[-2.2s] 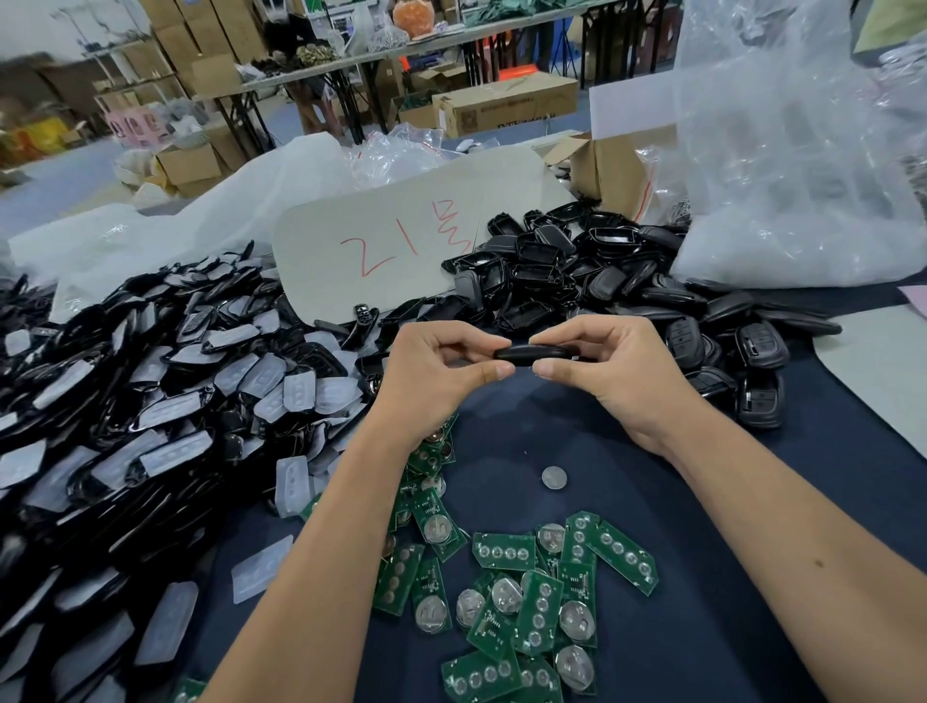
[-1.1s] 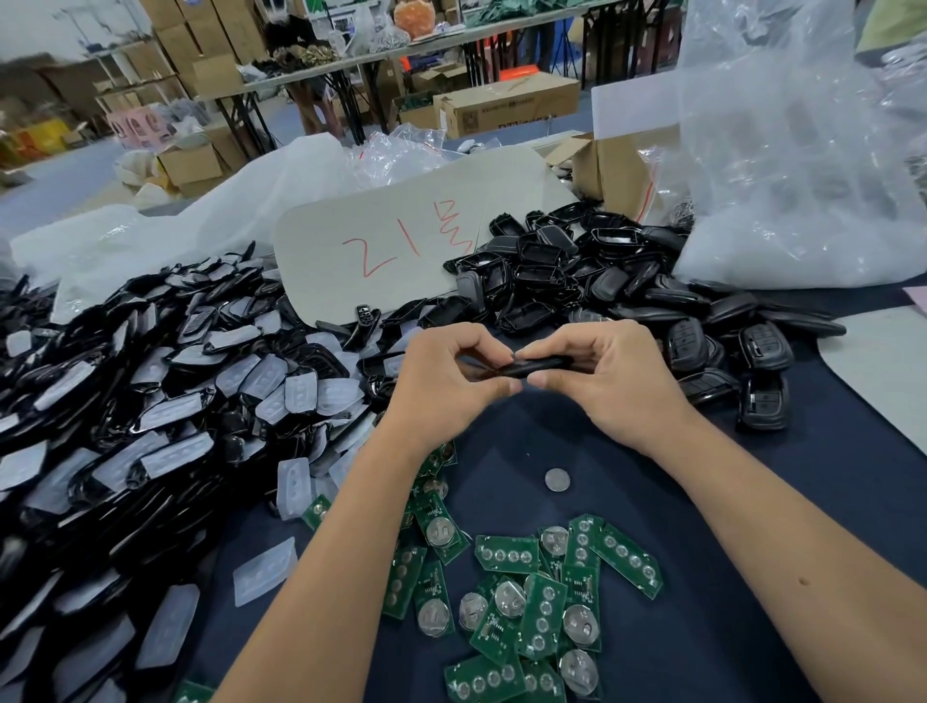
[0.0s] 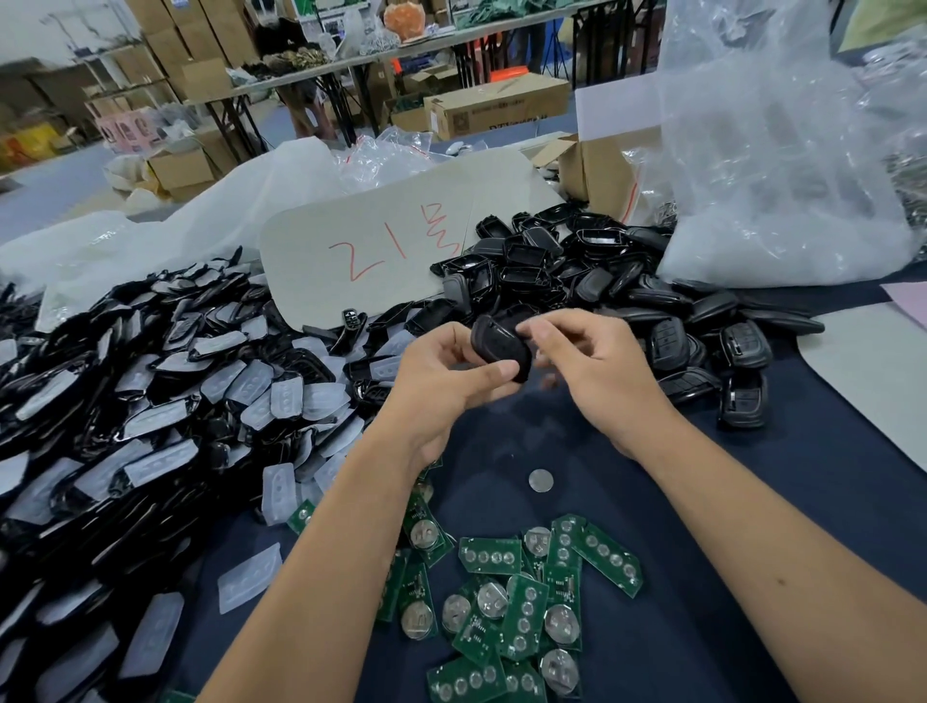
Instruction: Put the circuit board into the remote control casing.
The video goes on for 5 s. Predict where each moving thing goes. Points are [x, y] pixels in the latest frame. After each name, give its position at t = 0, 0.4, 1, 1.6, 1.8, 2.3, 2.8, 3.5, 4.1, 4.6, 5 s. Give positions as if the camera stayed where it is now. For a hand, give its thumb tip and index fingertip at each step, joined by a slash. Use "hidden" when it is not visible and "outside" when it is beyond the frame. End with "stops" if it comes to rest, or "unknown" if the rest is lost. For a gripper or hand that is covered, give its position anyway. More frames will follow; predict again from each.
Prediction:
black key fob remote: [500, 345] [504, 344] [644, 286] [718, 314] stops
green circuit board: [491, 555] [491, 555] [491, 555] [492, 554] [483, 509] [498, 394] [516, 377] [523, 360] [521, 375] [522, 372] [514, 346]
black remote casing half: hidden hidden hidden hidden hidden hidden [444, 353] [514, 377] [517, 383] [526, 367] [511, 343]
left hand: [514, 372]/[497, 356] [519, 366]/[512, 339] [497, 323]/[491, 339] [379, 339]/[372, 345] [331, 343]/[332, 348] [368, 332]/[379, 326] [454, 370]/[450, 354] [495, 377]/[515, 373] [510, 385]/[519, 376] [510, 378]/[513, 369] [508, 354]/[498, 340]
right hand: [535, 325]/[521, 335] [526, 328]/[533, 373] [627, 285]/[600, 302] [466, 574]/[471, 525] [457, 512]/[477, 500] [484, 384]/[485, 381] [504, 351]/[512, 353] [530, 338]/[540, 346] [523, 355]/[539, 365] [517, 362]/[557, 346] [525, 347]/[537, 345]

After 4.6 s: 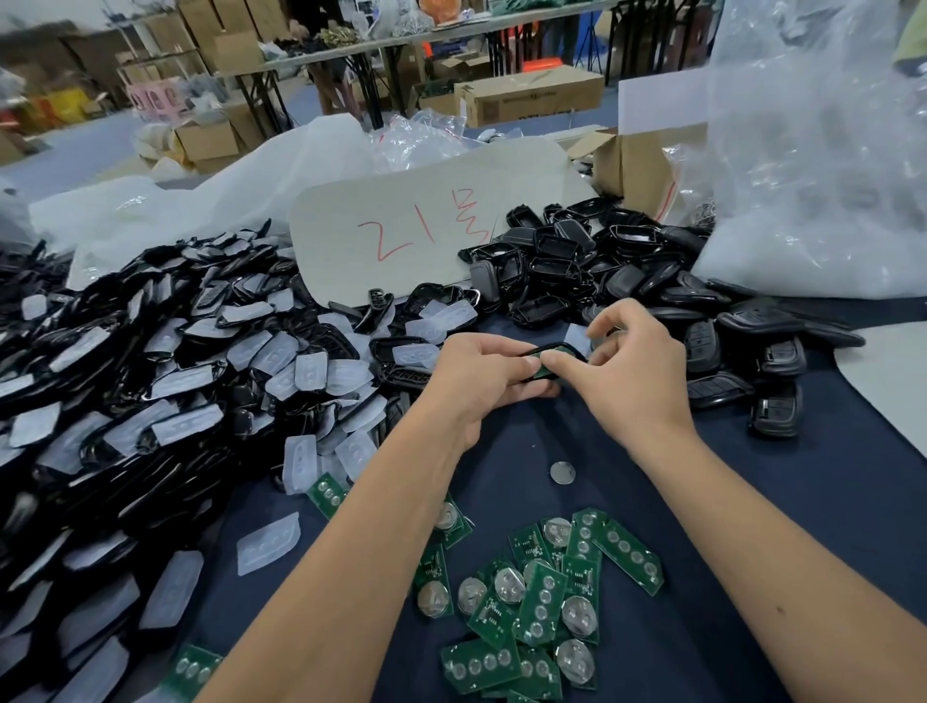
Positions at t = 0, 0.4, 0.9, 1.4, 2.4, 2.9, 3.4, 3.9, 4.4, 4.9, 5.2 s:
green circuit board: [547, 364] [544, 336] [275, 342] [282, 313] [525, 392] [525, 392] [525, 392] [525, 388] [524, 383] [511, 343] [513, 343]
black remote casing half: [553, 358] [542, 332] [269, 343] [276, 311] [525, 397] [525, 397] [525, 397] [525, 391] [524, 386] [511, 343] [513, 343]
black remote cover with button pad: hidden hidden hidden [340, 320] [569, 338] [561, 325] [571, 321] [574, 312] [573, 323] [557, 339] [556, 341]
left hand: [535, 368]/[538, 359] [536, 343]/[526, 329] [261, 324]/[270, 312] [267, 286]/[272, 270] [542, 347]/[540, 350] [543, 347]/[550, 333] [550, 343]/[559, 336] [544, 344]/[553, 335] [535, 385]/[519, 361] [515, 357]/[503, 327] [517, 361]/[505, 328]
right hand: [543, 353]/[586, 340] [553, 338]/[567, 337] [358, 356]/[317, 336] [362, 328]/[348, 318] [584, 300]/[591, 311] [577, 328]/[569, 314] [588, 323]/[590, 295] [559, 320]/[570, 310] [580, 319]/[575, 304] [568, 334]/[550, 321] [566, 333]/[549, 322]

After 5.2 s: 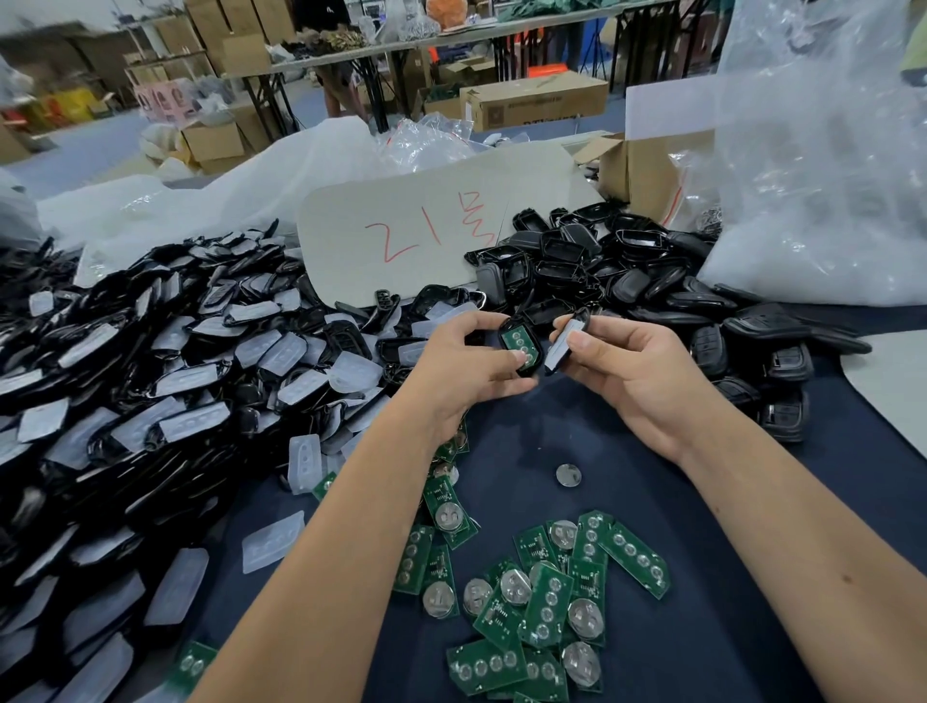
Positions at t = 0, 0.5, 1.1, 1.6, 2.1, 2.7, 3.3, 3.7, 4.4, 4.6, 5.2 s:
black remote casing half: [520, 345] [525, 343] [557, 339] [566, 342] [552, 364] [553, 364] [552, 358] [559, 347] [557, 355] [558, 356] [543, 342]
black remote cover with button pad: [563, 344] [565, 344] [569, 329] [572, 331] [553, 358] [553, 357] [552, 351] [558, 341] [556, 350] [556, 352] [541, 338]
left hand: [523, 363]/[512, 330] [528, 355]/[514, 324] [544, 343]/[558, 329] [558, 367]/[561, 361] [528, 352]/[541, 353] [521, 343]/[538, 349] [532, 349]/[543, 337] [542, 355]/[543, 335] [541, 365]/[543, 342] [544, 371]/[547, 337] [561, 364]/[554, 340]
right hand: [574, 336]/[556, 325] [573, 340]/[558, 328] [559, 332]/[563, 322] [554, 328]/[576, 343] [553, 383]/[551, 336] [556, 378]/[552, 338] [570, 347]/[558, 334] [570, 349]/[567, 325] [560, 366]/[558, 341] [559, 367]/[555, 341] [566, 319]/[557, 348]

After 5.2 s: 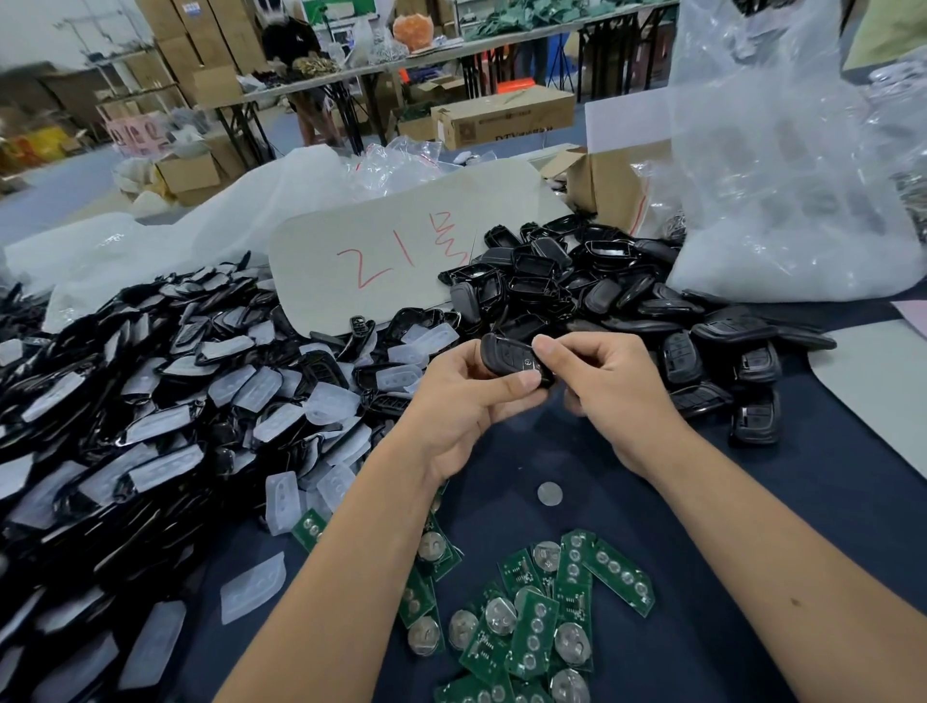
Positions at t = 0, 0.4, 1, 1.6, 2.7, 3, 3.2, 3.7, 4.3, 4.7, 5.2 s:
green circuit board: [575, 558] [575, 558] [575, 558] [575, 558] [498, 461] [513, 375] [509, 366] [517, 378] [516, 389] [519, 389] [516, 380]
black remote casing half: hidden hidden hidden hidden hidden [396, 333] [423, 342] [504, 392] [505, 394] [518, 386] [515, 376]
left hand: [535, 382]/[528, 357] [538, 386]/[532, 363] [532, 352]/[534, 355] [505, 377]/[524, 357] [479, 355]/[462, 346] [392, 347]/[379, 326] [426, 362]/[415, 335] [528, 420]/[510, 379] [531, 414]/[508, 375] [505, 396]/[496, 377] [509, 395]/[506, 374]
right hand: [537, 336]/[530, 366] [535, 339]/[547, 381] [625, 316]/[610, 325] [536, 384]/[512, 366] [517, 462]/[531, 446] [531, 373]/[524, 369] [525, 364]/[523, 361] [533, 373]/[538, 378] [531, 382]/[540, 387] [517, 387]/[549, 379] [522, 380]/[513, 367]

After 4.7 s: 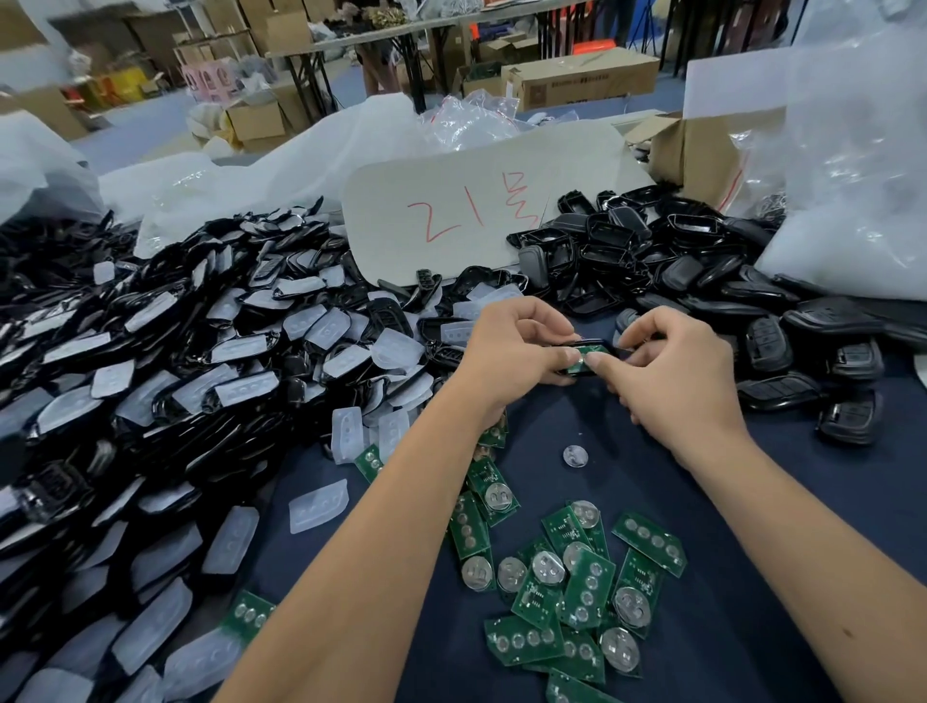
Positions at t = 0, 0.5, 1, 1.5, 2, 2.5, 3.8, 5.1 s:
green circuit board: [587, 357] [587, 346] [584, 348] [582, 344] [343, 293] [270, 301] [574, 382] [579, 375]
black remote casing half: [587, 354] [587, 342] [584, 342] [581, 339] [341, 292] [268, 301] [574, 386] [579, 379]
black remote cover with button pad: hidden hidden hidden hidden hidden hidden [603, 327] [638, 309]
left hand: [569, 362]/[564, 342] [576, 361]/[576, 339] [573, 355]/[570, 341] [573, 348]/[568, 336] [331, 280]/[346, 269] [263, 272]/[259, 282] [586, 335]/[586, 329] [598, 384]/[573, 357]
right hand: [584, 355]/[619, 350] [592, 348]/[587, 331] [595, 345]/[595, 342] [597, 343]/[598, 343] [433, 316]/[421, 309] [357, 321]/[325, 331] [615, 324]/[605, 315] [655, 295]/[647, 281]

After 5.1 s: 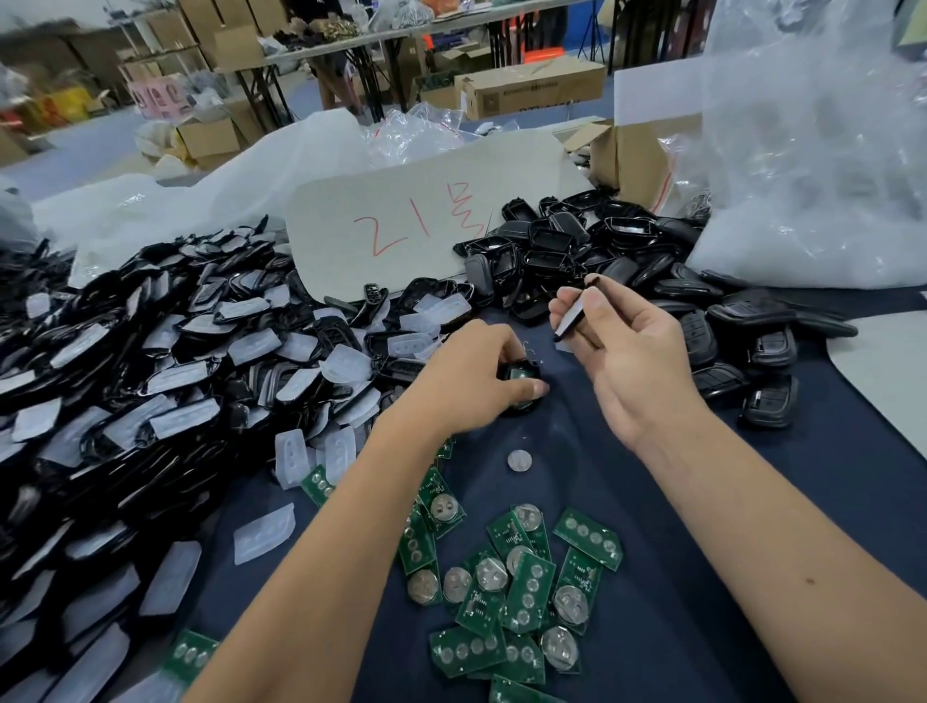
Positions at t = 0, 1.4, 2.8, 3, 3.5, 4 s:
black remote casing half: [521, 384] [540, 343] [532, 355] [533, 350] [532, 352] [539, 335]
black remote cover with button pad: [574, 312] [549, 332] [533, 348] [534, 344] [533, 345] [540, 329]
left hand: [542, 387]/[518, 362] [538, 348]/[539, 333] [511, 329]/[533, 338] [510, 324]/[527, 338] [513, 337]/[527, 335] [520, 337]/[525, 318]
right hand: [588, 297]/[581, 284] [551, 328]/[556, 314] [544, 366]/[541, 325] [546, 360]/[545, 318] [543, 365]/[540, 321] [555, 335]/[547, 313]

